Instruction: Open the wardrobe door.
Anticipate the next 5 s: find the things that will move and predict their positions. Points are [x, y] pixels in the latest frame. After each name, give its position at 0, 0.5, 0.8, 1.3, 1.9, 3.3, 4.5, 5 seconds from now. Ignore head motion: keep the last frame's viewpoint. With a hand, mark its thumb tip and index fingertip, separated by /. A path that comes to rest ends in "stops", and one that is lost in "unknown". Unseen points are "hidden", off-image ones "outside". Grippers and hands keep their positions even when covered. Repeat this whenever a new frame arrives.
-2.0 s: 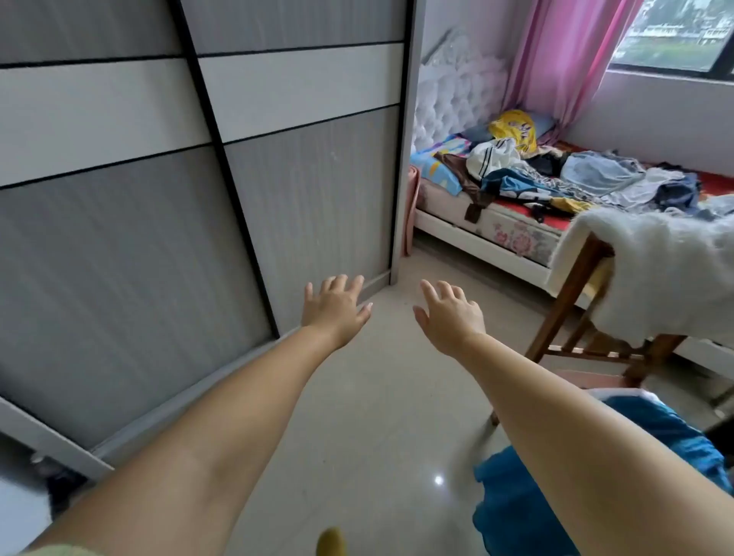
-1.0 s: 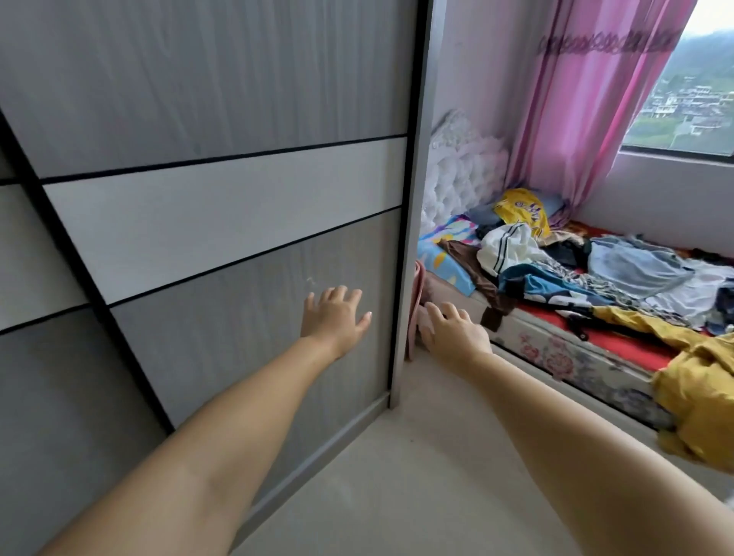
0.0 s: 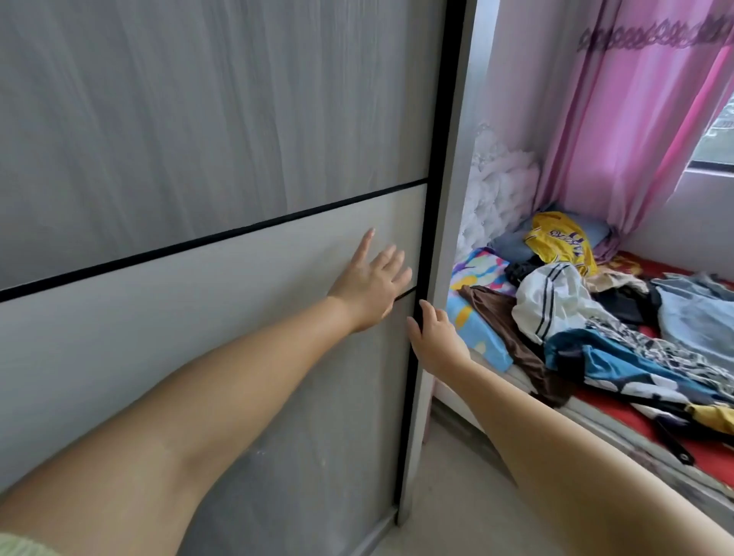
grey sliding wardrobe door with white band: [224, 304] [249, 299] [227, 308] [151, 338] outside hidden hidden hidden
left hand: [393, 289]/[406, 258] [384, 279]/[400, 239] [376, 281]/[396, 242] [334, 302]/[356, 262] [203, 348]/[209, 317] outside [93, 396]/[75, 336] [550, 389]/[535, 359]
right hand: [408, 315]/[421, 298] [373, 286]/[404, 274] [365, 294]/[393, 277] [384, 312]/[399, 289] [288, 338]/[291, 317] outside [178, 410]/[190, 406] [596, 434]/[595, 423]

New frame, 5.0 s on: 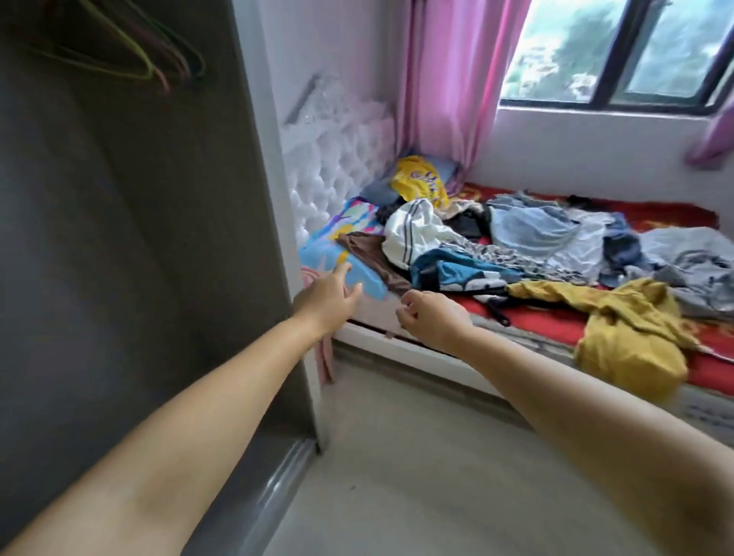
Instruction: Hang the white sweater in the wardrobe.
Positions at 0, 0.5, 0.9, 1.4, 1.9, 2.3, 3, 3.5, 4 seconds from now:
fluffy white sweater: hidden outside outside outside outside outside outside [493, 260] [339, 291]
left hand: [356, 281]/[348, 264] [598, 331]/[601, 308] outside outside outside outside outside [468, 266]/[472, 243] [345, 240]/[351, 230]
right hand: [392, 305]/[397, 300] [641, 361]/[651, 363] outside outside outside outside outside [565, 213]/[550, 204] [406, 242]/[393, 231]

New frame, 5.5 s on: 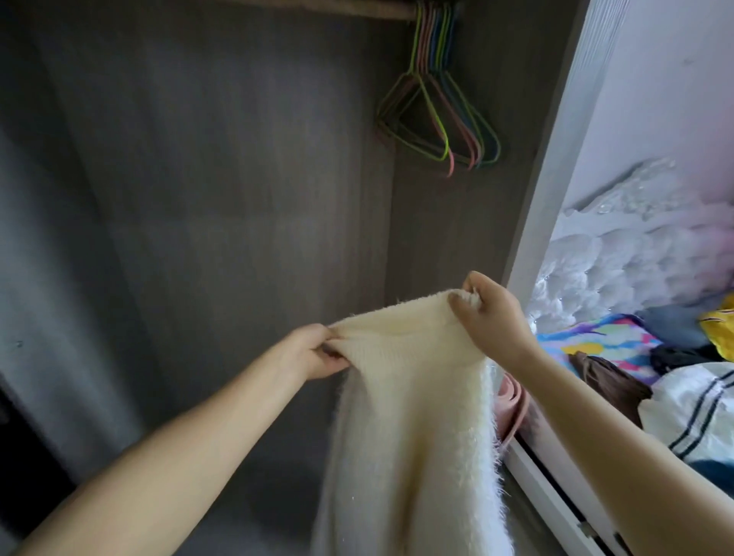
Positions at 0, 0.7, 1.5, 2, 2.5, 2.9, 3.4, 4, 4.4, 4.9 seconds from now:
fluffy white sweater: [413, 430] [341, 311] [350, 309] [329, 362] [354, 384] [371, 402] [361, 402] [265, 376] [155, 317] [47, 225]
lime green hanger: [413, 115] [378, 102] [366, 110] [362, 176] [328, 268] [357, 314] [353, 302] [212, 232] [92, 139] outside
left hand: [337, 345]/[346, 337] [363, 209]/[364, 218] [349, 217]/[349, 226] [351, 270]/[347, 279] [300, 251]/[303, 257] [312, 273]/[312, 276] [341, 269]/[328, 288] [230, 302]/[249, 274] [113, 198]/[133, 179] outside
right hand: [455, 294]/[475, 306] [429, 119]/[435, 105] [412, 151]/[413, 151] [442, 168]/[411, 187] [375, 284]/[361, 307] [385, 322]/[377, 355] [353, 306]/[352, 314] [219, 235]/[221, 239] [101, 150]/[93, 172] outside

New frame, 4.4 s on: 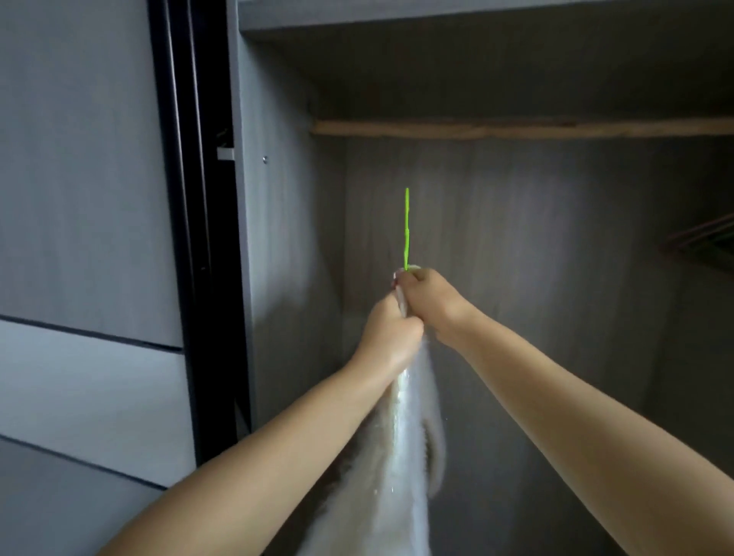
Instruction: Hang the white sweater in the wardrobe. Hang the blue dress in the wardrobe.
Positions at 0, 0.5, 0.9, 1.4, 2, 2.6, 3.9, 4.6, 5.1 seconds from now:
fluffy white sweater: [396, 447] [328, 322] [322, 317] [317, 342] [320, 353] stops
lime green hanger: [406, 266] [334, 146] [314, 172] [310, 178] hidden hidden hidden hidden hidden
left hand: [406, 321]/[422, 302] [326, 217]/[330, 179] [286, 236]/[292, 200] [328, 233]/[334, 206] [523, 397]/[537, 374] unknown
right hand: [397, 270]/[389, 291] [326, 148]/[323, 158] [303, 171]/[305, 193] [336, 190]/[332, 201] [585, 412]/[594, 404] unknown

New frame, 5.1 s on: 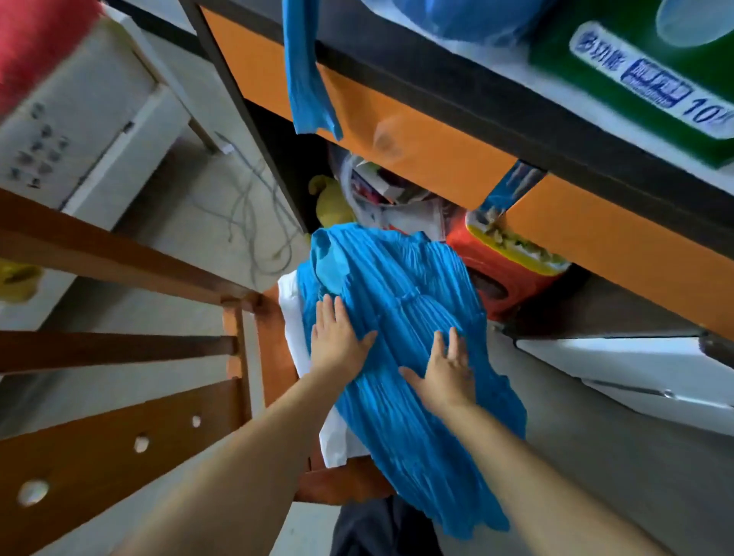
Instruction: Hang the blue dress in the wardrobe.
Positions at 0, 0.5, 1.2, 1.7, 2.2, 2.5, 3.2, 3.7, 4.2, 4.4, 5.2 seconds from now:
blue sleeveless dress: [396, 355] [410, 360] outside hidden hidden hidden hidden hidden hidden hidden hidden
left hand: [371, 326]/[333, 296] [338, 298]/[342, 296] outside unknown
right hand: [403, 363]/[440, 329] [467, 341]/[466, 345] outside unknown

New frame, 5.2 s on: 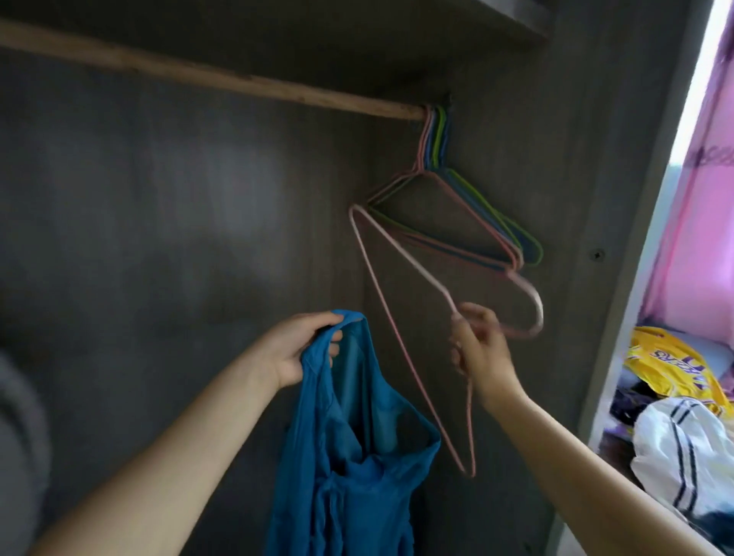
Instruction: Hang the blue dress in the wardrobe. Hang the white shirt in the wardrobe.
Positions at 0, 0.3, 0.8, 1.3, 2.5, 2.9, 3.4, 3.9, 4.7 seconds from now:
blue sleeveless dress: [350, 459] outside outside outside outside outside outside outside hidden
pink hanger: [424, 332] [516, 330] outside outside [91, 355] outside outside outside hidden
left hand: [345, 319]/[347, 326] [365, 366]/[362, 377] [375, 441]/[368, 472] [407, 553]/outside [137, 375]/[114, 328] outside outside [251, 520]/[198, 437] unknown
right hand: [455, 318]/[452, 315] [624, 308]/[574, 348] outside outside [170, 320]/[139, 340] outside outside [303, 394]/[317, 360] unknown

